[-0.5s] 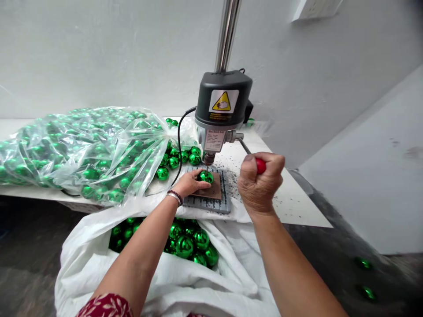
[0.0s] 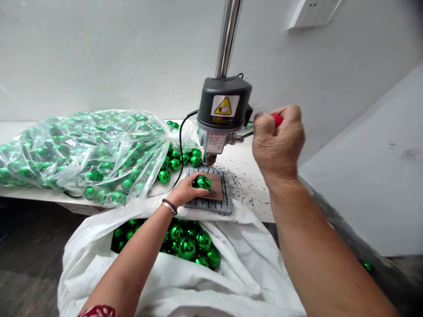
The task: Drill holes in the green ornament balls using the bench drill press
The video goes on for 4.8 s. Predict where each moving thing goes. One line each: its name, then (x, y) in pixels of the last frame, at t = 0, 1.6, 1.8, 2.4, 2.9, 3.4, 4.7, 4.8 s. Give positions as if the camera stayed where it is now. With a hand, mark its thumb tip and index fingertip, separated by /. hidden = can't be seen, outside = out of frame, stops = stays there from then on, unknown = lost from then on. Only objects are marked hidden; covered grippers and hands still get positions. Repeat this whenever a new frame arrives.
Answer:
drill press lever with red knob: (276, 121) (275, 126) (275, 126) (276, 126) (271, 144) (264, 159) (277, 126) (277, 126)
green ornament ball: (203, 184) (190, 224) stops
green ornament ball: hidden (200, 176) (203, 176) (209, 178) (208, 180) (208, 180) (175, 216) (167, 241)
left hand: (208, 193)/(208, 180) (204, 178)/(200, 171) (207, 178)/(202, 171) (212, 187)/(206, 170) (213, 187)/(206, 171) (212, 188)/(207, 171) (175, 225)/(180, 199) (173, 211)/(176, 192)
right hand: (261, 113)/(268, 121) (260, 118)/(266, 123) (259, 117)/(266, 123) (261, 115)/(266, 123) (260, 135)/(264, 141) (254, 150)/(257, 154) (259, 121)/(265, 124) (259, 121)/(266, 124)

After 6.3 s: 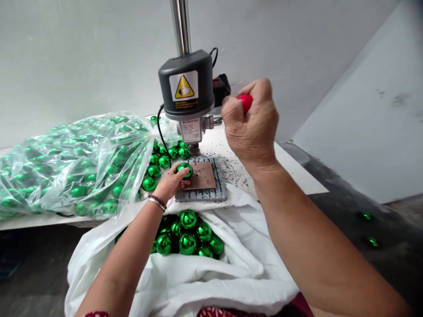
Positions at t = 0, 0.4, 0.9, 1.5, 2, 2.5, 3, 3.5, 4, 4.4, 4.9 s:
drill press lever with red knob: (244, 103) (243, 103) (244, 102) (245, 102) (245, 118) (246, 110) (247, 116) (244, 128) (239, 145) (244, 97) (247, 97)
green ornament ball: (185, 171) (190, 170) (191, 171) (195, 170) (196, 170) (198, 171) (199, 171) (198, 171) (198, 170) (197, 173) (220, 250)
left hand: (190, 169)/(188, 165) (199, 168)/(192, 163) (199, 173)/(193, 164) (200, 174)/(195, 163) (203, 175)/(197, 166) (203, 175)/(196, 164) (203, 176)/(197, 165) (203, 176)/(197, 166) (203, 177)/(198, 167) (203, 178)/(197, 167) (167, 188)/(169, 180)
right hand: (226, 96)/(235, 101) (225, 94)/(236, 100) (227, 96)/(238, 101) (226, 98)/(240, 101) (228, 112)/(237, 116) (229, 105)/(237, 109) (229, 112)/(237, 115) (230, 123)/(238, 125) (225, 143)/(231, 144) (227, 97)/(236, 102) (228, 99)/(238, 98)

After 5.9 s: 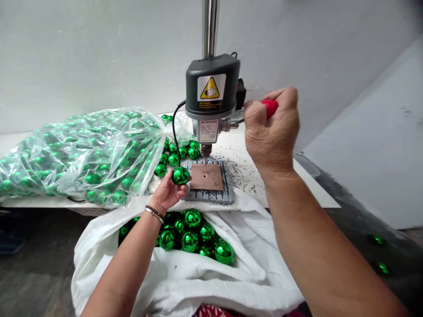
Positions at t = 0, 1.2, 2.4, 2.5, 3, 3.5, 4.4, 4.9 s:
drill press lever with red knob: (268, 108) (267, 108) (267, 125) (267, 125) (266, 131) (260, 145) (271, 107) (270, 107)
green ornament ball: (180, 175) (198, 171) (206, 170) (207, 170) (207, 171) (207, 171) (203, 178) (209, 246)
left hand: (175, 168)/(186, 174) (203, 172)/(198, 165) (213, 178)/(210, 168) (212, 177)/(210, 168) (213, 178)/(209, 166) (212, 179)/(206, 164) (208, 185)/(207, 171) (160, 173)/(163, 164)
right hand: (247, 104)/(261, 107) (250, 96)/(257, 105) (251, 116)/(257, 122) (251, 116)/(257, 121) (251, 124)/(258, 128) (248, 137)/(252, 140) (251, 102)/(261, 107) (249, 106)/(262, 108)

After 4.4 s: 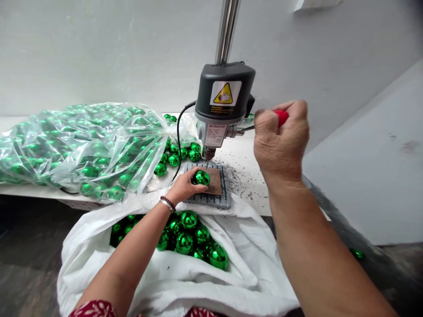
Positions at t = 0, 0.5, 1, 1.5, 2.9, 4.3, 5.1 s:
green ornament ball: (202, 180) (204, 249) stops
green ornament ball: hidden (160, 168) (167, 174) (184, 169) (198, 172) stops
left hand: (207, 187)/(207, 174) (159, 171)/(163, 162) (171, 169)/(169, 175) (184, 165)/(184, 163) (203, 170)/(199, 166) (199, 169)/(198, 164) (202, 171)/(197, 165)

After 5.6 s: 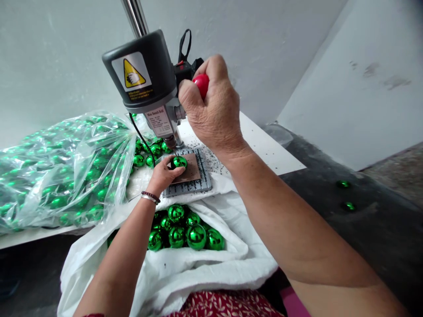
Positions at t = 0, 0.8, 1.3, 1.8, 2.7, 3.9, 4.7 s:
drill press lever with red knob: (200, 85) (204, 100) (207, 113) (207, 134) (201, 78) (205, 82) (195, 52)
green ornament ball: (179, 164) (180, 165) (180, 165) (179, 165) (177, 165) (140, 246) hidden
left hand: (184, 168)/(178, 157) (185, 169)/(180, 158) (186, 169)/(180, 159) (185, 170)/(179, 159) (184, 168)/(178, 166) (148, 204)/(152, 196) (124, 199)/(121, 190)
right hand: (178, 80)/(194, 86) (184, 95)/(194, 102) (191, 109)/(199, 112) (193, 133)/(199, 134) (184, 79)/(194, 84) (192, 91)/(198, 86) (182, 58)/(189, 60)

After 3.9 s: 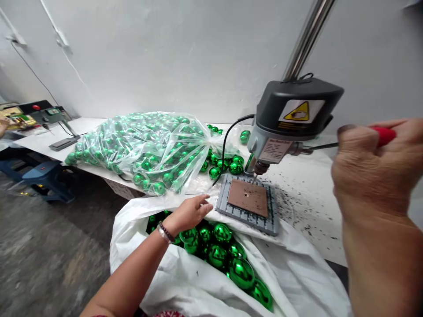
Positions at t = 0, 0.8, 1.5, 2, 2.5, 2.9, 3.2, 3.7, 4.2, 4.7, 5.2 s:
drill press lever with red knob: (382, 135) (381, 104) (383, 97) (383, 96) (386, 95) (386, 95) (385, 94) (387, 97) (393, 121) (365, 167) (340, 189)
green ornament ball: hidden (180, 181) (217, 180) (233, 182) (243, 187) (244, 187) (247, 187) (250, 190) stops
left hand: (212, 206)/(213, 202) (182, 188)/(181, 179) (221, 185)/(216, 178) (236, 181)/(230, 178) (251, 185)/(244, 178) (252, 190)/(245, 184) (256, 191)/(249, 182) (259, 198)/(249, 181) stops
right hand: (346, 136)/(367, 136) (353, 103)/(367, 108) (359, 92)/(365, 106) (359, 89)/(373, 103) (365, 85)/(379, 102) (363, 85)/(378, 102) (362, 85)/(379, 102) (362, 86)/(380, 104) (355, 115)/(380, 125) (348, 157)/(345, 167) (324, 181)/(324, 182)

